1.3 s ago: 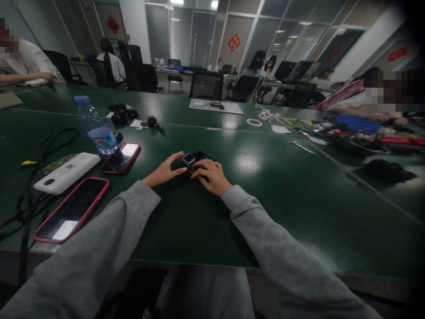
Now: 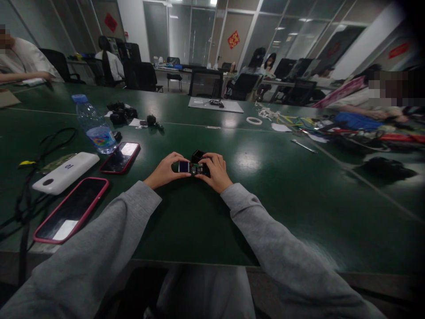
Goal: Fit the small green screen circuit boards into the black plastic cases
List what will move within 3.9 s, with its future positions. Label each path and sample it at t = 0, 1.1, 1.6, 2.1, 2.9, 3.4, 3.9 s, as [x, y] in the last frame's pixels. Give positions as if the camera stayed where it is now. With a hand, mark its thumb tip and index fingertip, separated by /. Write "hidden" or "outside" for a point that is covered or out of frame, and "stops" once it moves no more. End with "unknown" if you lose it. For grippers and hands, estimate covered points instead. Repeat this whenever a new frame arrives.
left hand: [189, 176]/[189, 163] [187, 174]/[187, 161] [188, 174]/[188, 161] [189, 174]/[190, 161] [186, 168]/[189, 157] [186, 170]/[186, 155] [182, 163]/[183, 153]
right hand: [197, 175]/[200, 163] [200, 173]/[202, 162] [200, 173]/[202, 162] [199, 174]/[202, 163] [195, 173]/[202, 165] [208, 165]/[211, 153] [208, 161]/[212, 153]

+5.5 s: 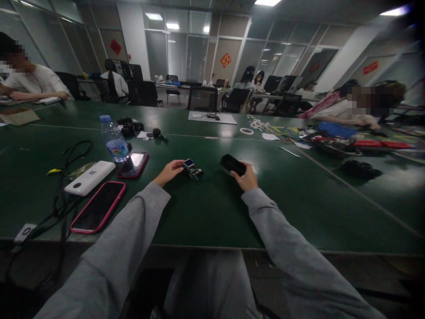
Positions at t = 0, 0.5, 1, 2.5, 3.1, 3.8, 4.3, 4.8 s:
black plastic case: [233, 165] [282, 181] [364, 209] stops
left hand: [184, 169]/[185, 162] [183, 169]/[185, 162] [183, 170]/[185, 163] [187, 174]/[187, 164] [187, 174]/[187, 164] [189, 178]/[191, 164] [190, 173]/[189, 168] [187, 165]/[189, 166]

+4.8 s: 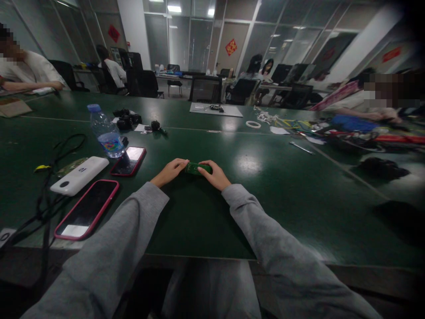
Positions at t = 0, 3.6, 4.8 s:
black plastic case: [400, 217] hidden [198, 164]
left hand: [187, 162]/[190, 163] [186, 159]/[190, 161] [199, 169]/[197, 160]

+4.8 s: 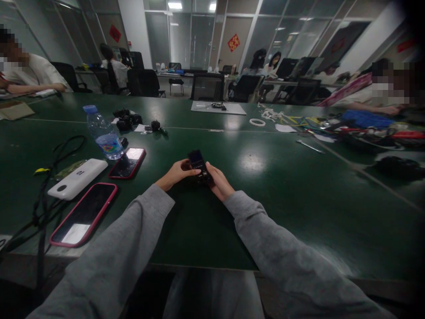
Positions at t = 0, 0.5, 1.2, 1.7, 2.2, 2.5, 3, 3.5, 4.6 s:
right hand: [207, 163]/[200, 164] [201, 171]/[201, 163] [202, 171]/[202, 162] [202, 172]/[203, 162] [200, 172]/[202, 162] [201, 172]/[202, 162] [201, 172]/[202, 162] [199, 174]/[202, 162] [202, 170]/[203, 162]

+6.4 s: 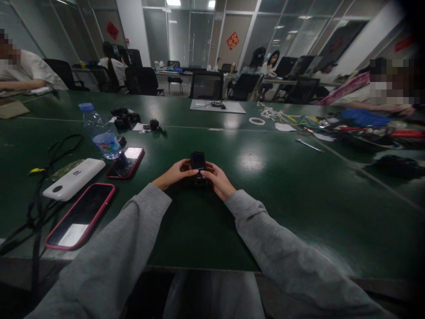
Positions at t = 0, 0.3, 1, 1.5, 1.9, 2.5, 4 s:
left hand: [197, 171]/[196, 162] [197, 172]/[196, 161] [196, 168]/[196, 161] [196, 169]/[196, 160] [197, 170]/[196, 160] [198, 168]/[196, 161] [185, 159]/[182, 170]
right hand: [201, 172]/[202, 162] [201, 172]/[202, 162] [200, 173]/[202, 162] [200, 173]/[203, 161] [199, 174]/[203, 161] [198, 174]/[202, 161] [196, 179]/[200, 158]

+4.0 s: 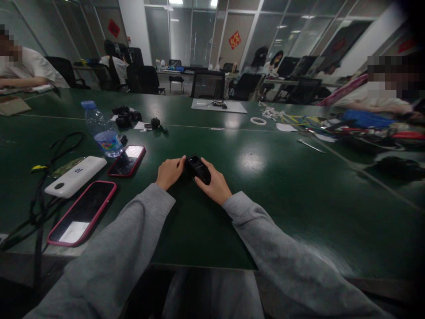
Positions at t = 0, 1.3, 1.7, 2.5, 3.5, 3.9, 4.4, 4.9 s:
black plastic case: [199, 169] [209, 164] [207, 162] stops
left hand: [186, 157]/[183, 169] [192, 161]/[186, 165] [192, 161]/[186, 165] [194, 164]/[187, 165] [194, 173]/[193, 171] [195, 174]/[195, 173] [195, 176]/[198, 174] [195, 176]/[199, 173]
right hand: [197, 178]/[201, 157] [206, 170]/[212, 156] [205, 170]/[205, 164] [204, 172]/[202, 169] stops

